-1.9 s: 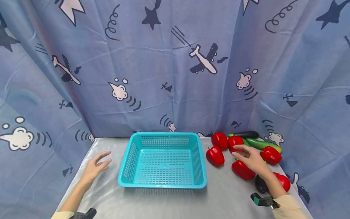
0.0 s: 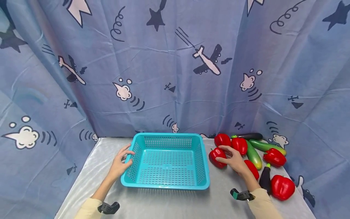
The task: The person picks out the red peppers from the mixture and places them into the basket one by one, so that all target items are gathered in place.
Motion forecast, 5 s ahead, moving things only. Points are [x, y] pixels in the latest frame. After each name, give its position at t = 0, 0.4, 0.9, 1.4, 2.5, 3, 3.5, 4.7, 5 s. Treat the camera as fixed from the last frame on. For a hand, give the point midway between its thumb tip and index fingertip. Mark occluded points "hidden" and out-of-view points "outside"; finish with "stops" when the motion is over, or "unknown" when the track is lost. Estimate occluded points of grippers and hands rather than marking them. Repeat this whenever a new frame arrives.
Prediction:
red bell pepper: [218, 158] [218, 158] [218, 157] [221, 153] [211, 139] [198, 136] [187, 140] [165, 147] [161, 150]
right hand: [224, 152] [222, 153] [224, 152] [229, 147] [220, 135] [207, 132] [195, 137] [172, 142] [169, 145]

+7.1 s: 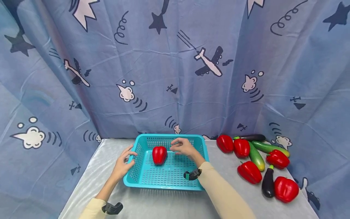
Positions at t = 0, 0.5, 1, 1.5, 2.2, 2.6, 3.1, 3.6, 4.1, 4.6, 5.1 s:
right hand: [176, 147] [180, 146] [185, 145] [193, 144] [212, 145] [224, 149] [239, 150] [251, 152] [258, 155] [256, 160] [253, 164]

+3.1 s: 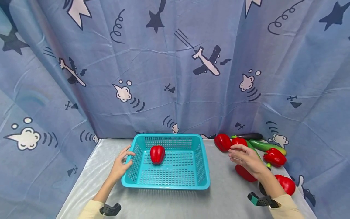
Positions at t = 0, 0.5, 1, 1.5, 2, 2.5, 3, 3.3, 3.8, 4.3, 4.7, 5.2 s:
red bell pepper: [247, 172] [247, 172] [247, 172] [247, 172] [247, 172] [247, 171] [244, 169] [241, 165] [236, 163] [232, 157] [228, 151] [219, 145]
right hand: [237, 149] [249, 150] [255, 154] [254, 159] [251, 162] [250, 164] [250, 161] [249, 157] [245, 155] [243, 151] [239, 146] [229, 140]

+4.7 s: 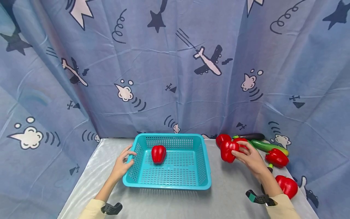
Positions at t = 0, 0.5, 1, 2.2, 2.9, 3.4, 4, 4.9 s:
red bell pepper: [230, 151] [220, 146] [209, 141] [184, 142] [177, 145] [175, 148] [173, 152] [174, 154]
right hand: [240, 146] [230, 140] [219, 135] [194, 137] [186, 139] [183, 143] [181, 145] [182, 148]

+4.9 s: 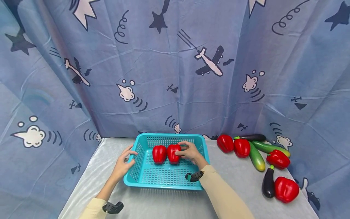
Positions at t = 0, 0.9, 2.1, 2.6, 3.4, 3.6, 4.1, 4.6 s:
right hand: [183, 148] [183, 147] [192, 139] [204, 139] [231, 145] [240, 148] [254, 158] [267, 162]

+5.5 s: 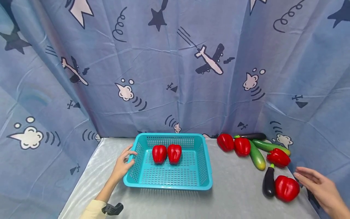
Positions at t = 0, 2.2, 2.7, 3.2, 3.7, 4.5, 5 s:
red bell pepper: [287, 189] [283, 177] [263, 164] [244, 156] [231, 151] [207, 142] [195, 143]

